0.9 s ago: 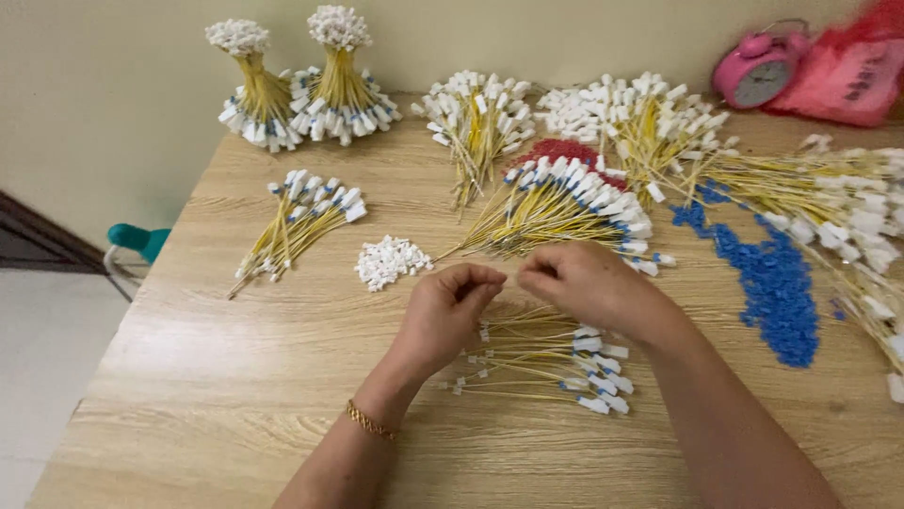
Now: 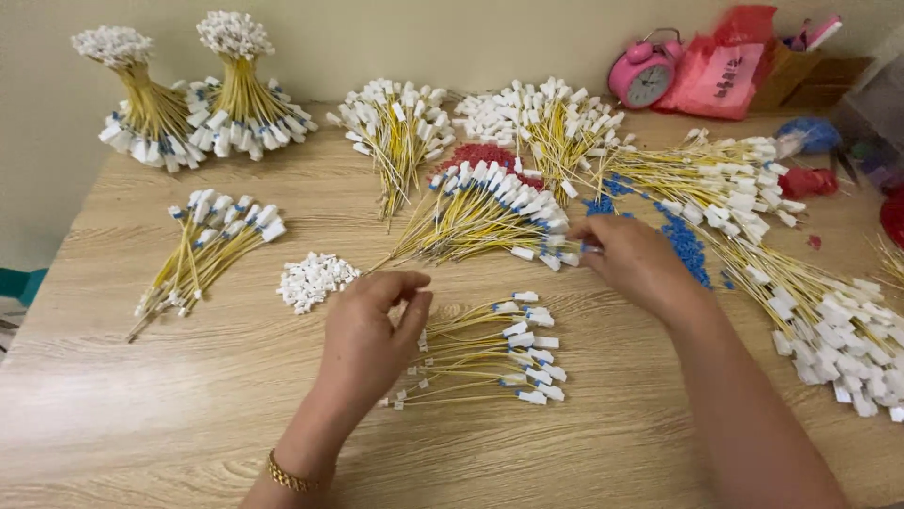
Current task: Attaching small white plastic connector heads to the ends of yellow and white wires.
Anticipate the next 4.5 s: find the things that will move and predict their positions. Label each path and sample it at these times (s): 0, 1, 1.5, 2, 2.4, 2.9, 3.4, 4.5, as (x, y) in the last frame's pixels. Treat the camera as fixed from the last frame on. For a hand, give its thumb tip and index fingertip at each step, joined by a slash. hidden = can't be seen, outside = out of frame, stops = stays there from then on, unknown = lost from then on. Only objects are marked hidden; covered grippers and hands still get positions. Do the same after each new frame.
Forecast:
yellow and white wire with white plug: (548, 252) (460, 272) (421, 273) (421, 277) (420, 277) (431, 274) (424, 281) (422, 270)
left hand: (426, 299)/(422, 285) (422, 287)/(426, 285) (402, 285)/(409, 272) (398, 285)/(402, 277) (394, 290)/(399, 286) (296, 320)/(288, 313) (295, 310)/(289, 313) (398, 293)/(405, 273)
right hand: (583, 260)/(579, 238) (441, 282)/(442, 269) (421, 277)/(425, 279) (421, 280)/(427, 284) (421, 283)/(422, 280) (426, 276)/(429, 280) (416, 287)/(420, 286) (423, 278)/(429, 288)

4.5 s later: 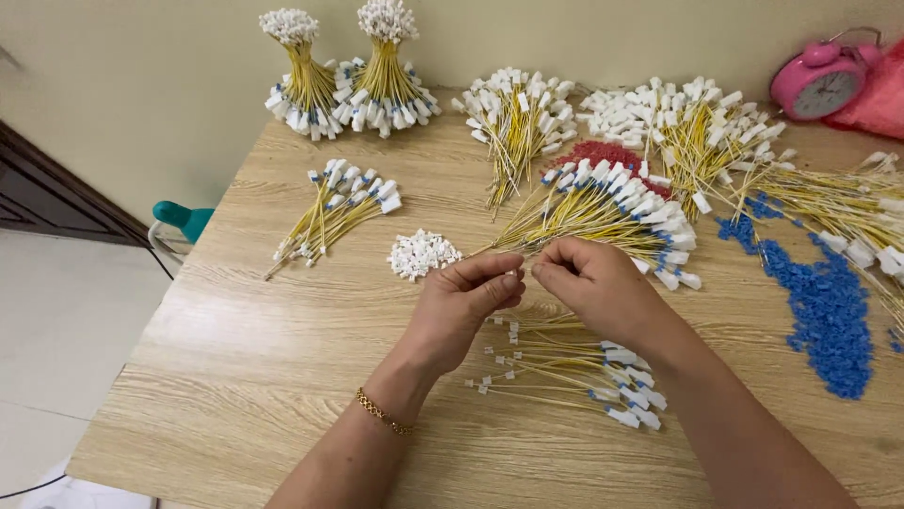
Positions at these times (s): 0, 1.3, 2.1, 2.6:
yellow and white wire with white plug: (537, 262) (535, 279) stops

